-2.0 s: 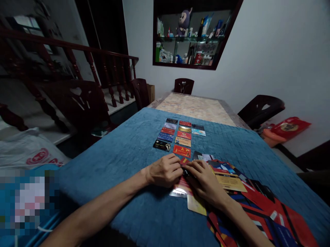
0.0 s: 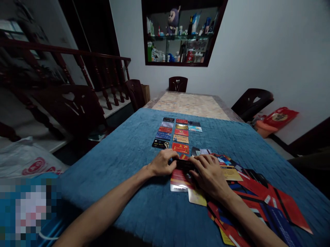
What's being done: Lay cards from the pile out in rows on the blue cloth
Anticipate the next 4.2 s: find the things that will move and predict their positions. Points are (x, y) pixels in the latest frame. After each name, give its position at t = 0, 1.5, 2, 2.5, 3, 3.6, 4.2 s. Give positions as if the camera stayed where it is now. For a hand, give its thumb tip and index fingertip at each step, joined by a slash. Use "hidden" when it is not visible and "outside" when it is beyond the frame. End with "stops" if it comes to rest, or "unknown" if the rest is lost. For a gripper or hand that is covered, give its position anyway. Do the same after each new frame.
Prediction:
black card with light lettering: (184, 164) (185, 158) (186, 154) (180, 135) (171, 119) stops
left hand: (174, 161)/(178, 162) (175, 163)/(182, 151) (177, 158)/(184, 146) (172, 139)/(177, 131) (166, 122)/(169, 118) (164, 120)/(166, 119) (164, 121)/(166, 120)
right hand: (192, 167)/(187, 158) (196, 163)/(192, 153) (194, 160)/(191, 148) (186, 140)/(182, 130) (177, 123)/(175, 118) (174, 121)/(172, 119) (173, 122)/(172, 120)

